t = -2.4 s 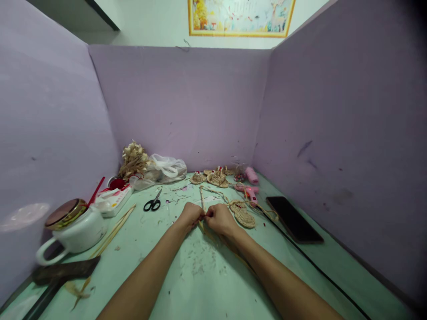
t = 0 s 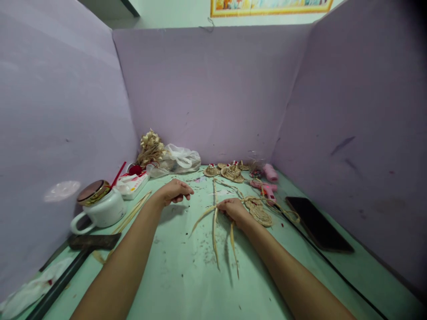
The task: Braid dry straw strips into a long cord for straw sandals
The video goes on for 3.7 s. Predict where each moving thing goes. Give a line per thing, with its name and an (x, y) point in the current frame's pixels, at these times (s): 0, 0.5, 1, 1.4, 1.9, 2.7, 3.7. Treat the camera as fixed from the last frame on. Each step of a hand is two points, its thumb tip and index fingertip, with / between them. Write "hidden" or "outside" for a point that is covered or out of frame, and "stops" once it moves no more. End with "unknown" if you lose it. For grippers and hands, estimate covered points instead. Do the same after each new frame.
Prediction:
left hand: (193, 192)/(193, 194) (146, 188)/(146, 189) (213, 204)/(213, 208) (218, 208)/(215, 209) (223, 212)/(221, 213) (219, 210)/(217, 208) (217, 208)/(212, 208)

